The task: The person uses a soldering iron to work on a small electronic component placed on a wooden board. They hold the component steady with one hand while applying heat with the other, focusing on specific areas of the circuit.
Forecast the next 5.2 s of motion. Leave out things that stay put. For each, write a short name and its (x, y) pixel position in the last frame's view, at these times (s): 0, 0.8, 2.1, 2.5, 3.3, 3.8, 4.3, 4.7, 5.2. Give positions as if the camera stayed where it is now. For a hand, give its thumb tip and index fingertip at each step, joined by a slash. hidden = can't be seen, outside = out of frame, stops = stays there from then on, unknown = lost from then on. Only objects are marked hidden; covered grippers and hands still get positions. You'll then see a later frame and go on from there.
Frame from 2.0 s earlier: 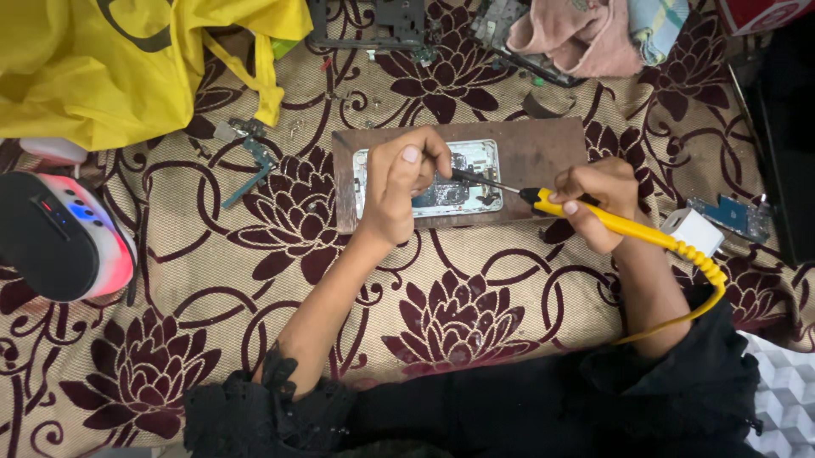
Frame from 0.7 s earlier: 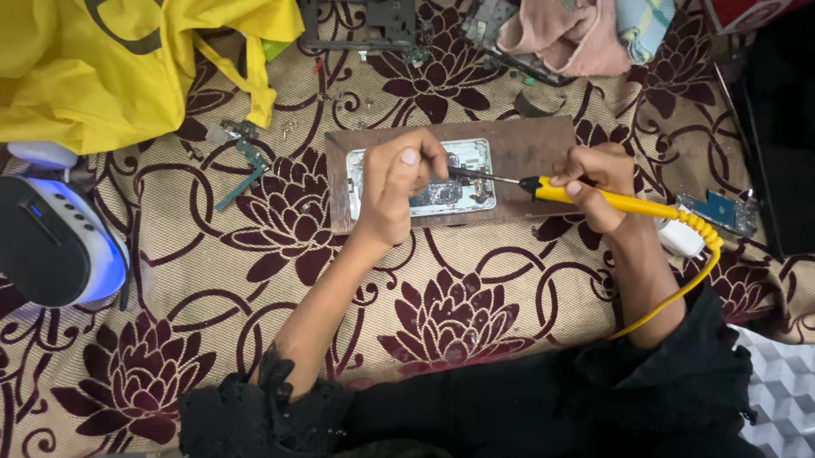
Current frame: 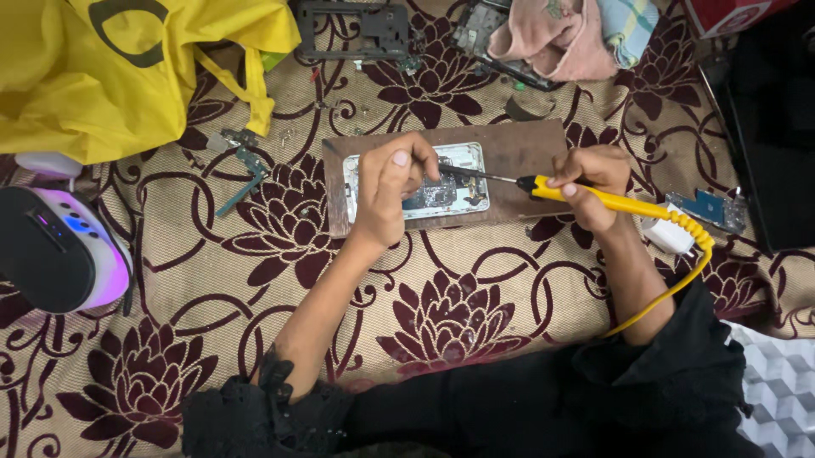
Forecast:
yellow soldering iron: (599, 198) (582, 229) (579, 228) (571, 235) (599, 215) (591, 213) (593, 220) (597, 219) (587, 214)
left hand: (399, 155)/(430, 177) (401, 158)/(432, 178) (396, 155)/(430, 176) (395, 154)/(428, 177) (387, 149)/(423, 174) (394, 147)/(425, 172) (387, 148)/(423, 173) (382, 152)/(416, 178) (406, 176)/(431, 191)
right hand: (567, 186)/(566, 185) (553, 219)/(565, 218) (550, 220)/(559, 215) (543, 227)/(551, 225) (578, 200)/(574, 198) (560, 204)/(562, 201) (561, 208)/(564, 208) (562, 209)/(563, 208) (555, 205)/(561, 202)

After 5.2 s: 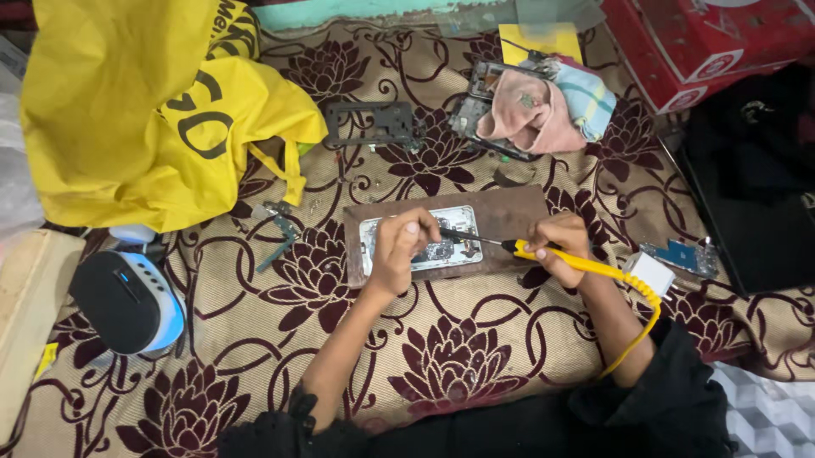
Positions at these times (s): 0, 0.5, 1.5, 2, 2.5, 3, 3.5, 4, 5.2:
yellow soldering iron: (568, 260) (565, 267) (553, 276) (551, 272) (550, 284) (551, 285) (547, 294) (552, 291) (550, 299)
left hand: (411, 226)/(434, 241) (397, 212)/(421, 231) (396, 210)/(422, 231) (396, 212)/(421, 231) (397, 208)/(424, 228) stops
right hand: (540, 252)/(545, 250) (536, 258)/(539, 255) (525, 266)/(526, 265) (521, 261)/(523, 260) (523, 273)/(524, 271) (527, 275)/(529, 273) (519, 287)/(520, 281) (526, 283)/(527, 280) (523, 292)/(526, 288)

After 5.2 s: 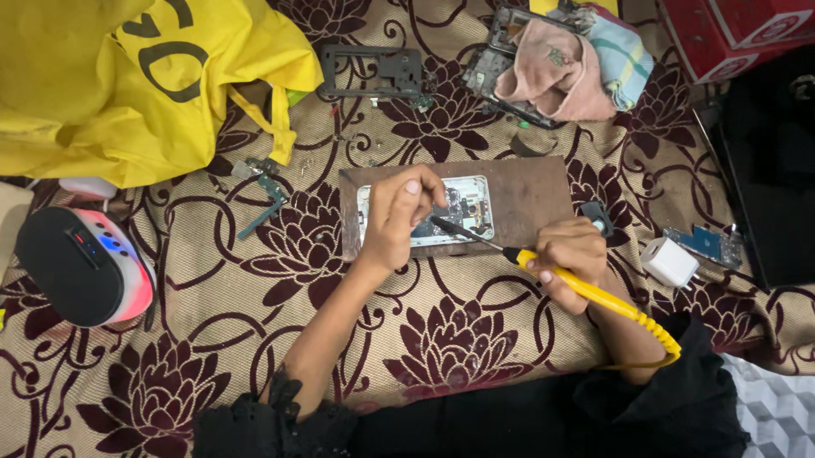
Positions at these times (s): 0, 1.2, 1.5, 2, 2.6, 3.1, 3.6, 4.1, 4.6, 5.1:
yellow soldering iron: (576, 284) (590, 282) (587, 282) (585, 280) (585, 279) (589, 276) (590, 274) (585, 275) (596, 264) (590, 272)
right hand: (546, 275)/(548, 270) (564, 274)/(560, 266) (564, 271)/(557, 268) (561, 268)/(556, 267) (557, 264)/(560, 266) (564, 260)/(560, 263) (561, 255)/(571, 263) (554, 258)/(559, 263) (575, 244)/(574, 252) (564, 254)/(565, 258)

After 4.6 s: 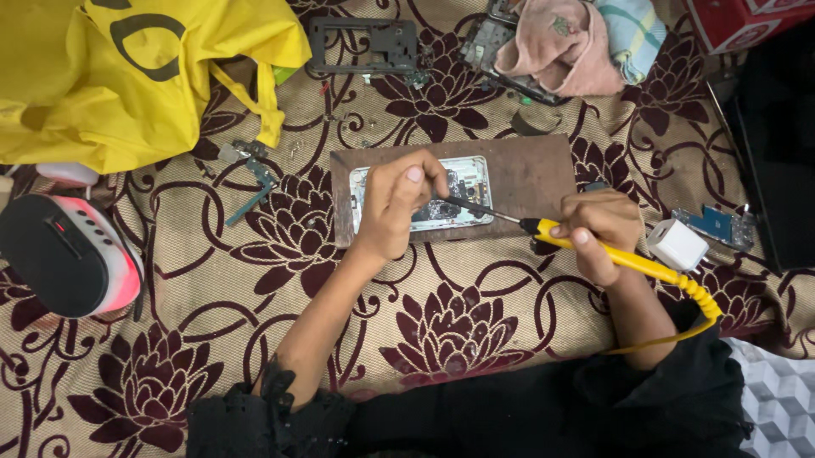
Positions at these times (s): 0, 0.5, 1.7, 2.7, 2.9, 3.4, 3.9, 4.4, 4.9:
yellow soldering iron: (599, 249) (592, 258) (595, 263) (591, 270) (594, 271) (591, 270) (584, 276) (581, 279) (590, 272)
left hand: (415, 171)/(440, 194) (411, 174)/(440, 196) (413, 173)/(439, 196) (413, 168)/(441, 192) (415, 168)/(440, 191) (394, 163)/(426, 183) (366, 155)/(406, 179) (348, 168)/(387, 197) (363, 163)/(395, 198)
right hand: (577, 229)/(575, 236) (565, 240)/(566, 244) (570, 248)/(567, 248) (566, 258)/(564, 255) (569, 257)/(565, 255) (562, 257)/(562, 254) (555, 271)/(568, 267) (553, 268)/(565, 266) (560, 263)/(566, 259)

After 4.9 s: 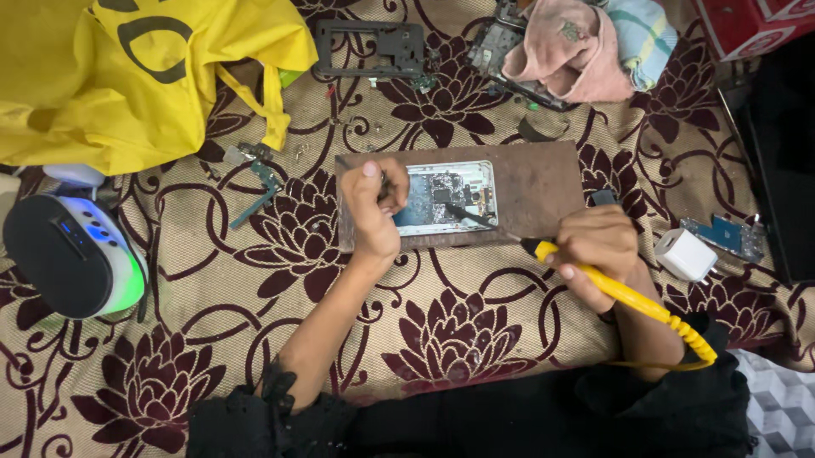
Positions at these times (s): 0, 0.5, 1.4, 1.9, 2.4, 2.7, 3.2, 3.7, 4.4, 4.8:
left hand: (368, 166)/(400, 201) (387, 171)/(417, 201) (384, 169)/(416, 198) (389, 168)/(421, 199) (387, 169)/(419, 200) (383, 163)/(416, 195) (382, 166)/(415, 193) (380, 162)/(416, 192) (381, 165)/(416, 194) (389, 165)/(420, 196)
right hand: (566, 270)/(572, 266) (564, 264)/(572, 264) (569, 255)/(574, 260) (561, 267)/(566, 266) (565, 259)/(568, 259) (558, 262)/(564, 260) (558, 255)/(569, 261) stops

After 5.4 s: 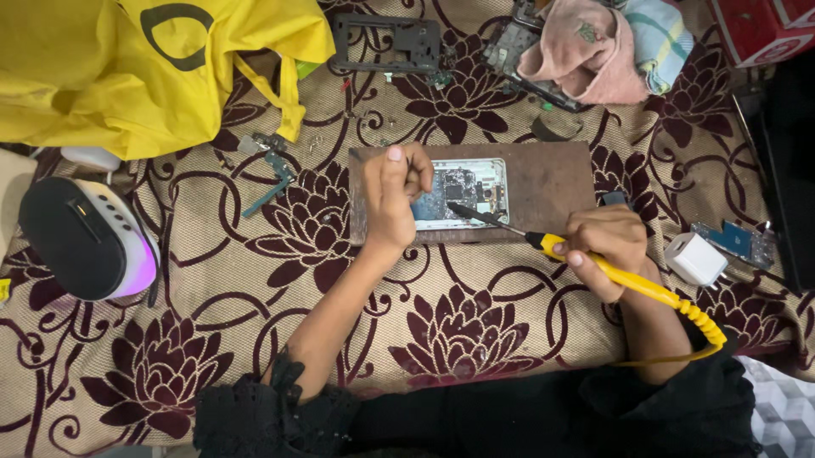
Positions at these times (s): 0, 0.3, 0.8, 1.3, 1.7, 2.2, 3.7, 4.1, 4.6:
yellow soldering iron: (604, 268) (606, 270) (603, 279) (607, 268) (607, 276) (605, 279) (597, 284) (587, 289) (601, 280)
right hand: (571, 250)/(584, 258) (573, 253)/(589, 260) (567, 258)/(576, 270) (575, 253)/(585, 256) (574, 261)/(585, 262) (570, 265)/(581, 268) (565, 270)/(575, 271) (554, 273)/(571, 280) (566, 262)/(569, 267)

